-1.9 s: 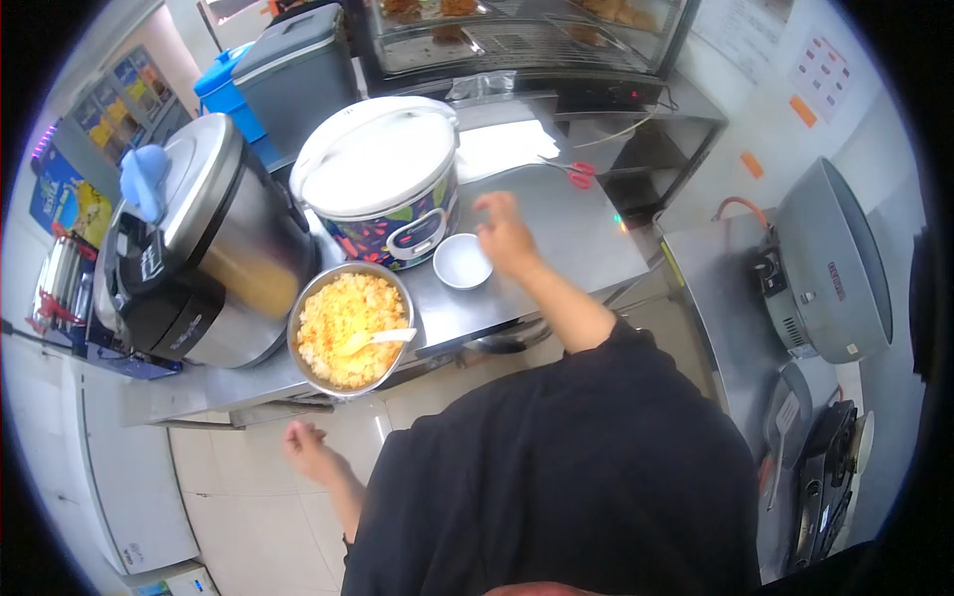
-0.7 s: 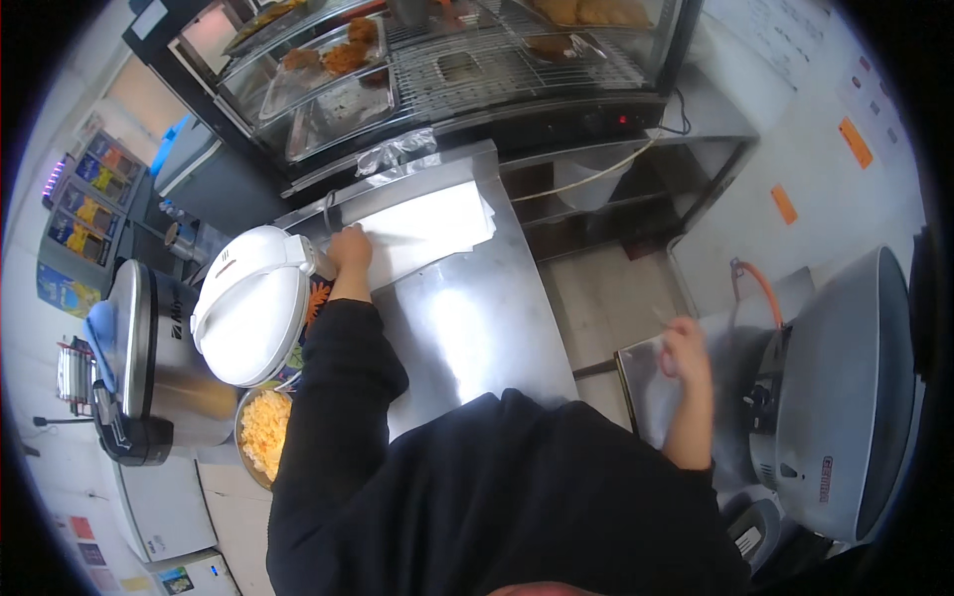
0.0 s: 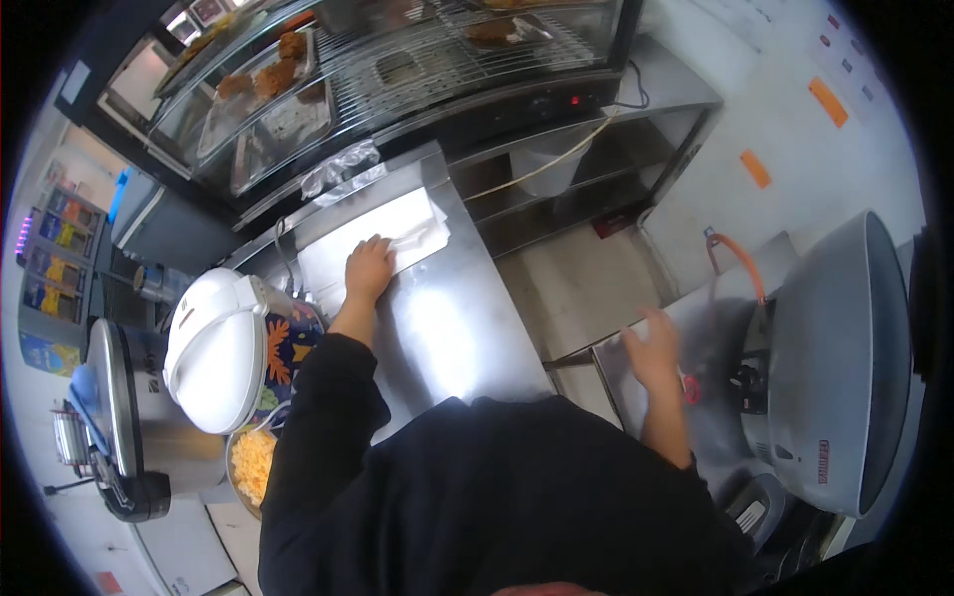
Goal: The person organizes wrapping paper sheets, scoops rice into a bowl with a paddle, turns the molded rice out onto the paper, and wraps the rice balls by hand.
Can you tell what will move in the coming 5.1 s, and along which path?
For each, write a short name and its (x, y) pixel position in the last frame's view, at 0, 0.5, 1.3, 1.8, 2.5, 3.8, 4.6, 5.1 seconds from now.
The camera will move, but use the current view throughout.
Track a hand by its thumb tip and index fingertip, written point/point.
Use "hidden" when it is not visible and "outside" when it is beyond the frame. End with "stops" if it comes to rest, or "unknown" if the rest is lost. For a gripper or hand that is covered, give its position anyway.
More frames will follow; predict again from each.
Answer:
stack of white wrapping paper: (373, 246) (378, 246) (416, 239) (444, 297) (443, 315) (446, 316) (446, 316) (438, 330)
left hand: (394, 256)/(388, 241) (367, 234)/(362, 230) (449, 320)/(434, 309) (411, 320)/(385, 308) (414, 352)/(374, 341) (437, 353)/(387, 316) (416, 315)/(396, 281) (424, 306)/(429, 286)
right hand: (627, 331)/(643, 309) (445, 228)/(449, 200) (484, 252)/(478, 249) (483, 334)/(484, 324) (455, 383)/(449, 341) (500, 308)/(529, 260) (504, 311)/(521, 273) (498, 301)/(514, 254)

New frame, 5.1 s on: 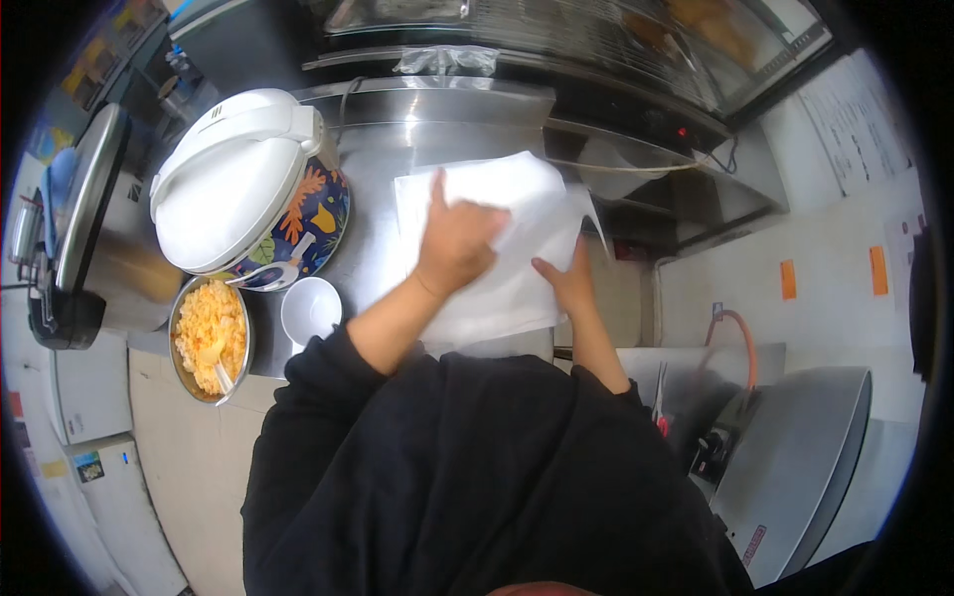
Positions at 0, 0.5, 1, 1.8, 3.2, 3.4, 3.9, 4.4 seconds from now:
stack of white wrapping paper: (484, 261) (496, 257) (496, 257) (458, 279) (441, 296) stops
left hand: (484, 230)/(510, 213) (452, 304)/(455, 308) (424, 286)/(430, 293) (448, 335)/(449, 280) (432, 358)/(445, 328) (431, 360)/(445, 332) (424, 363)/(426, 316) (419, 365)/(425, 290)
right hand: (534, 263)/(567, 228) (576, 242)/(587, 234) (581, 216)/(549, 224) (519, 274)/(548, 236) (424, 304)/(418, 286) (464, 229)/(469, 201) (492, 223)/(495, 219) (452, 291)/(445, 272)

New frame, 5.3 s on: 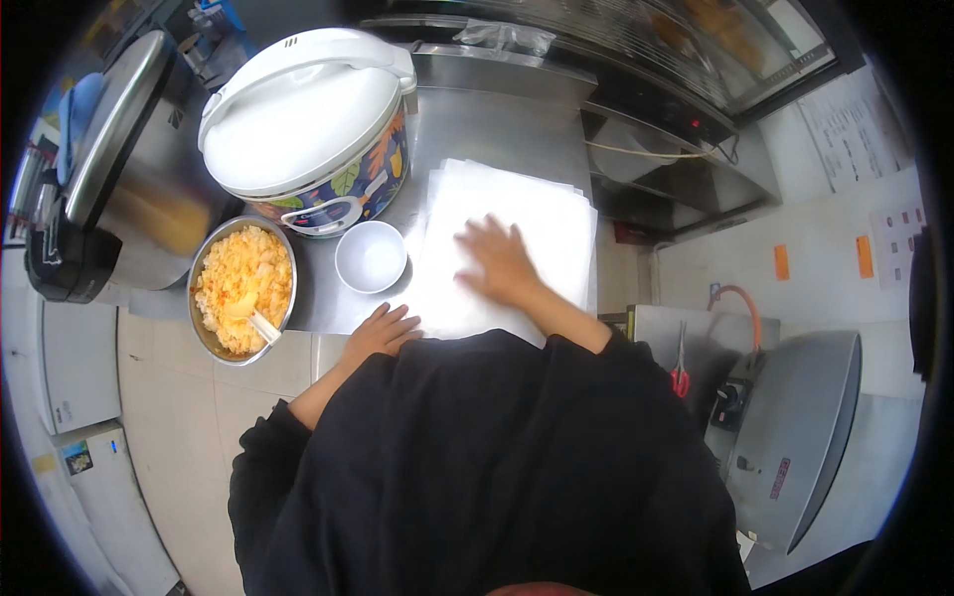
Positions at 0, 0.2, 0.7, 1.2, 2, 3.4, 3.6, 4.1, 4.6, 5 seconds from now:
white wrapping paper sheet: (508, 250) (510, 250) (509, 244) (518, 245) (502, 277) (512, 249) (507, 245) (392, 281) stops
small white bowl: (371, 256) (371, 256) (371, 256) (371, 256) (371, 256) (371, 256) (371, 256) (371, 256) (382, 261) (194, 365)
left hand: (408, 349)/(418, 334) (385, 360)/(390, 347) (393, 283)/(389, 264) (514, 291)/(510, 239) (449, 328)/(439, 320) (447, 328)/(444, 317) (435, 329)/(438, 320) (304, 338)/(297, 322) (280, 338)/(248, 322) (209, 414)/(182, 371)
right hand: (460, 279)/(459, 237) (444, 329)/(436, 283) (543, 211)/(555, 182) (539, 207)/(547, 194) (512, 293)/(511, 285) (587, 200)/(588, 181) (471, 291)/(467, 245) (471, 282)/(470, 253) (402, 244)/(398, 227) (228, 325)/(235, 303)

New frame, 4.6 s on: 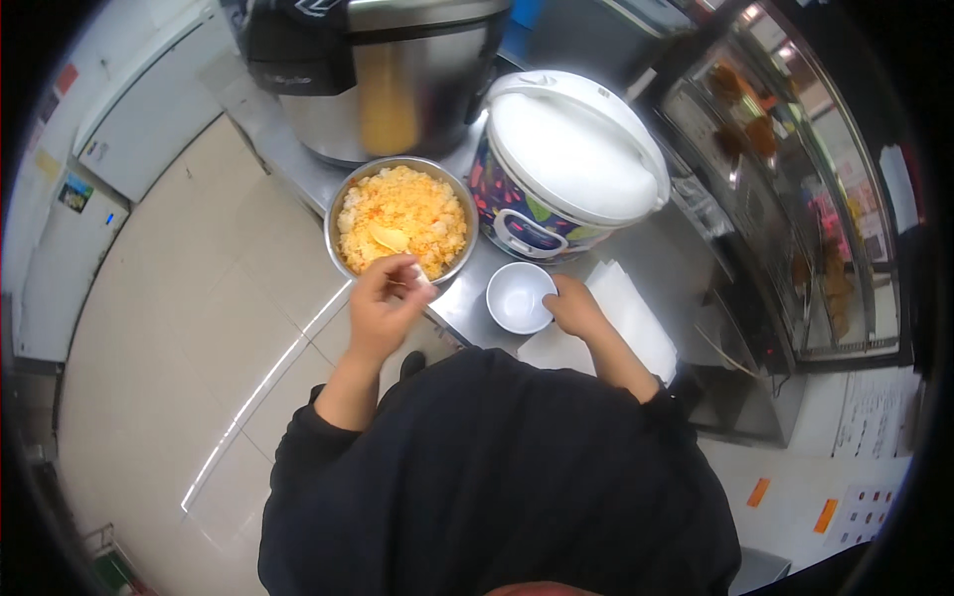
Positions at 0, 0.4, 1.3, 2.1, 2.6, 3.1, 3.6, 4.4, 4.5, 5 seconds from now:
small white bowl: (522, 298) (317, 244) (319, 236) (337, 220) (384, 208) (377, 205) (352, 205) (319, 225) (322, 226) (325, 217)
white plastic rice paddle: (405, 255) (405, 255) (433, 261) (438, 222) (409, 199) (404, 217) (387, 200) (407, 256) (405, 251) (438, 212)
left hand: (431, 296)/(411, 258) (311, 300)/(300, 237) (330, 253)/(285, 243) (366, 231)/(320, 202) (394, 210)/(363, 190) (368, 235)/(359, 187) (347, 234)/(323, 186) (328, 243)/(285, 225) (331, 243)/(286, 226) (336, 229)/(289, 203)
right hand: (544, 298)/(545, 282) (396, 245)/(404, 233) (460, 264)/(467, 267) (461, 223)/(465, 226) (452, 239)/(440, 209) (435, 217)/(446, 227) (427, 204)/(434, 215) (434, 260)/(437, 264) (422, 258)/(428, 264) (460, 218)/(463, 221)

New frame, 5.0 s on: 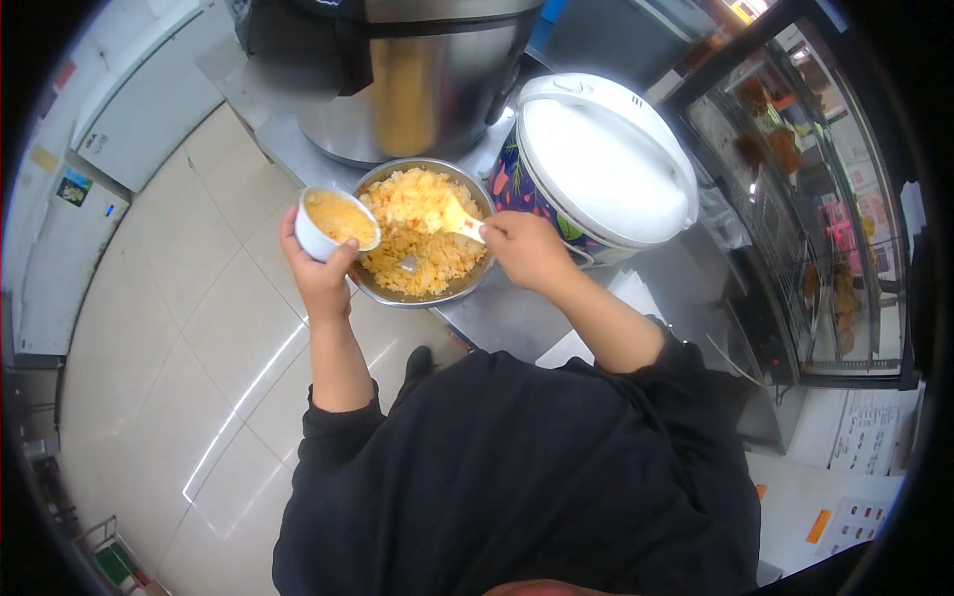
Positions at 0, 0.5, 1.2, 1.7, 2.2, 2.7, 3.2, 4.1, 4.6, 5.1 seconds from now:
small white bowl: (335, 223) (397, 198) (360, 197) (325, 210) (389, 209) (396, 211) (393, 207) (644, 313) (669, 390) (648, 379)
white plastic rice paddle: (459, 222) (462, 163) (444, 182) (417, 253) (431, 196) (429, 221) (419, 211) (447, 239) stops
molded orange rice ball: hidden (404, 196) (363, 196) (329, 208) (394, 208) (400, 212) (398, 210) (692, 341) (681, 392) (667, 384)
left hand: (349, 240)/(296, 208) (386, 223)/(377, 178) (352, 233)/(340, 179) (322, 241)/(293, 197) (380, 233)/(366, 187) (377, 251)/(368, 185) (379, 244)/(364, 179) (590, 362)/(593, 253) (544, 402)/(574, 377) (540, 386)/(544, 376)
right hand: (483, 230)/(485, 232) (505, 215)/(506, 194) (488, 201)/(485, 216) (455, 256)/(455, 262) (491, 234)/(484, 213) (478, 232)/(485, 240) (465, 219)/(470, 223) (674, 293)/(604, 271) (682, 400)/(668, 379) (619, 383)/(656, 374)

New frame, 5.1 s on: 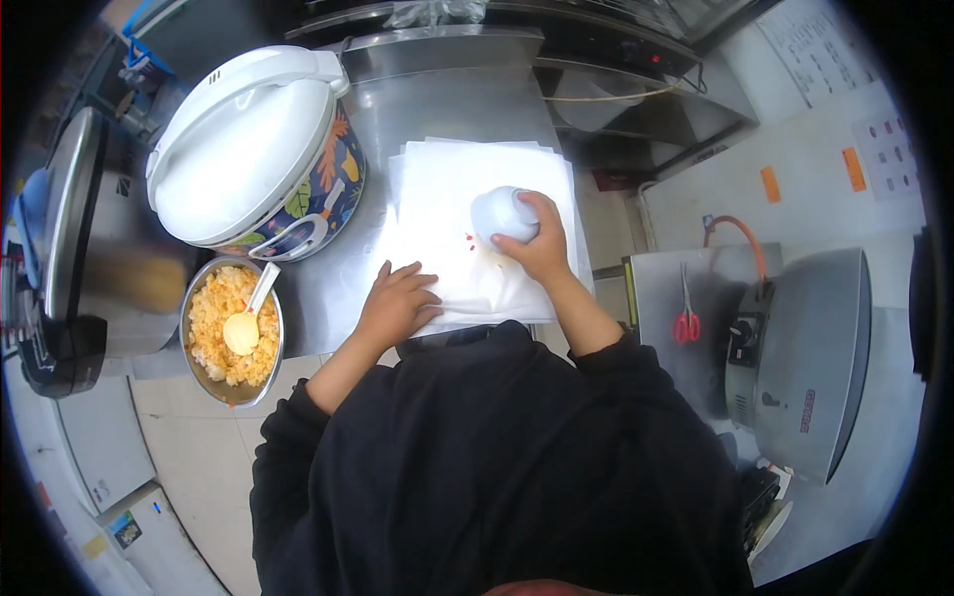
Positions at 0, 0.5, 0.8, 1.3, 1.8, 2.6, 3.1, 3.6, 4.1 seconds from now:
white wrapping paper sheet: (477, 232) (477, 232) (477, 232) (477, 232) (472, 213) (488, 230) (488, 250) (487, 247) (487, 266)
small white bowl: (504, 218) (504, 223) (477, 227) (506, 185) (461, 112) stops
molded orange rice ball: (504, 215) (474, 229) (477, 232) (481, 239) (481, 239) (481, 239) (481, 239) (481, 239) (490, 272)
left hand: (436, 314)/(432, 303) (441, 315)/(442, 297) (443, 322)/(454, 304) (426, 307)/(432, 293) (426, 273)/(420, 270) (415, 282)/(414, 277) (409, 255)/(398, 259) (486, 314)/(500, 294) (481, 302)/(494, 279)
right hand: (495, 241)/(521, 198) (499, 255)/(526, 200) (470, 264)/(485, 211) (504, 200)/(522, 168) (479, 85)/(472, 112) (556, 282)/(557, 272) (546, 279)/(550, 287) (510, 194)/(513, 176) (517, 285)/(512, 281)

